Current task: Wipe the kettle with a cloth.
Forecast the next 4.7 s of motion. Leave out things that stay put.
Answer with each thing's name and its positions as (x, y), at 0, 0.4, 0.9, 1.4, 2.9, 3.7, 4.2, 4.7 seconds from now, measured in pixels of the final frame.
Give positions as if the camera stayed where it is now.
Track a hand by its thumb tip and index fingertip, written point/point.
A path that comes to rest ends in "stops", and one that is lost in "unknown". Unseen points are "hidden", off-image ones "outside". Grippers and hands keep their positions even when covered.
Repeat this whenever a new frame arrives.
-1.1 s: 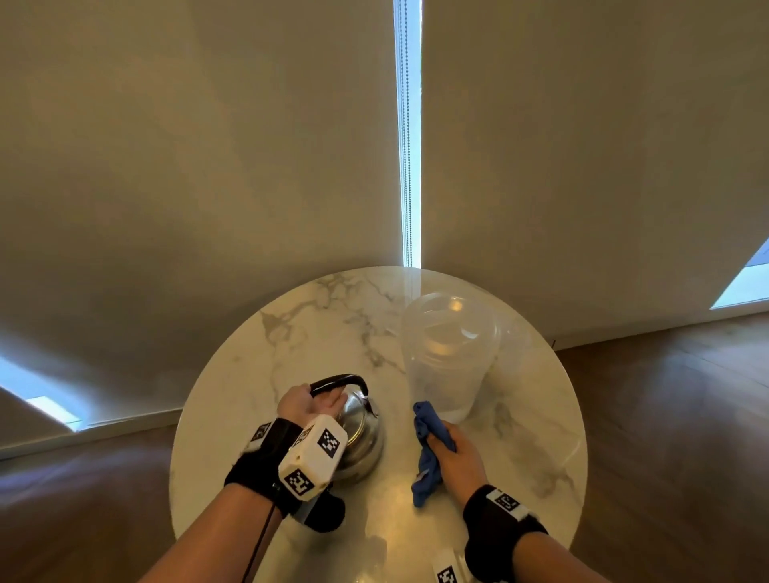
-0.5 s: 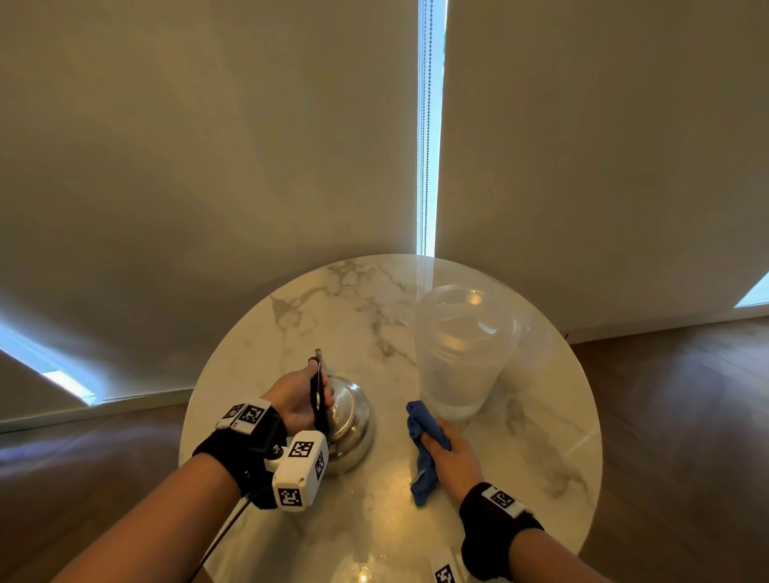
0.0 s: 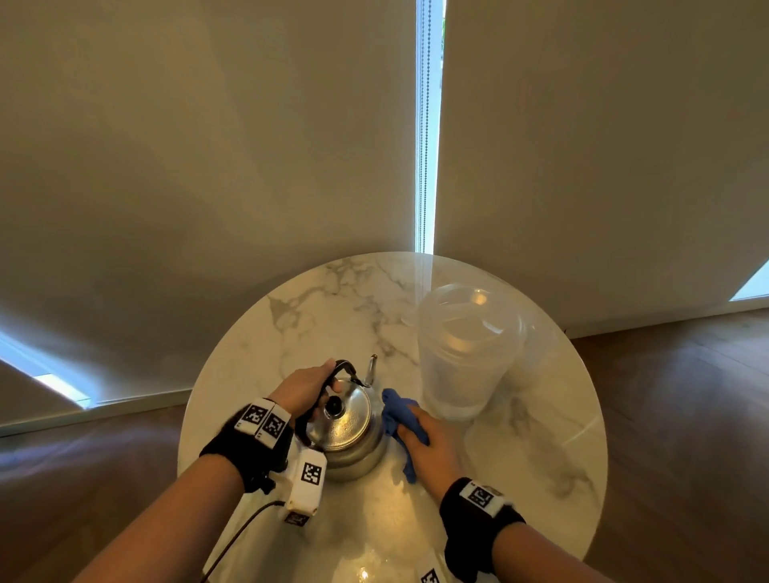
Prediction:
blue cloth: (402, 424) (349, 430) (365, 402) (368, 407) (357, 424) (357, 398) (368, 401) (378, 405)
left hand: (335, 357)/(340, 391) (315, 397)/(320, 375) (307, 393)/(311, 373) stops
right hand: (398, 421)/(387, 422) (320, 459)/(313, 421) (359, 419)/(350, 392) (359, 425)/(352, 395) (342, 467)/(330, 428) (355, 394)/(349, 392) unknown

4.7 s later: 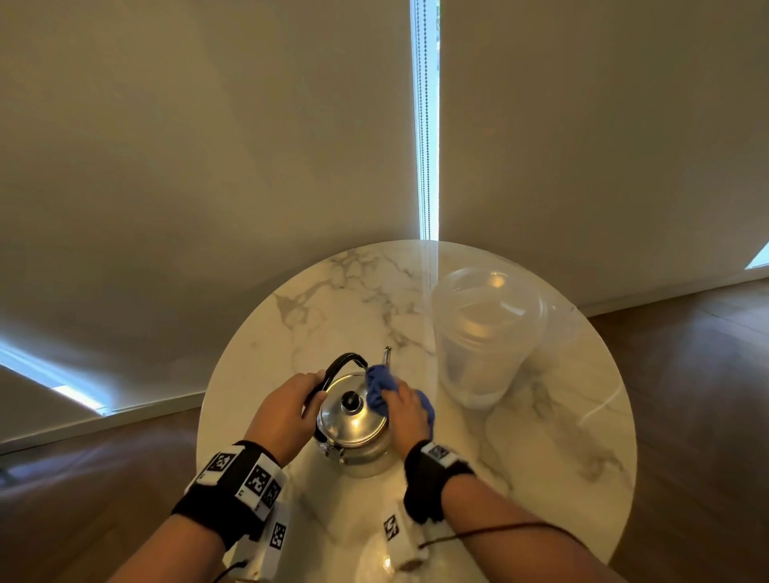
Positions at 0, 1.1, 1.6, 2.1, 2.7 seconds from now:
blue cloth: (395, 397) (373, 479) (465, 463) (527, 496) (447, 437)
left hand: (323, 391)/(327, 373) (310, 397)/(355, 374) (335, 401)/(345, 396) (366, 379)/(355, 372) (367, 368)/(362, 348)
right hand: (385, 394)/(384, 383) (377, 486)/(384, 458) (476, 466)/(473, 441) (534, 498)/(525, 466) (456, 427)/(446, 409)

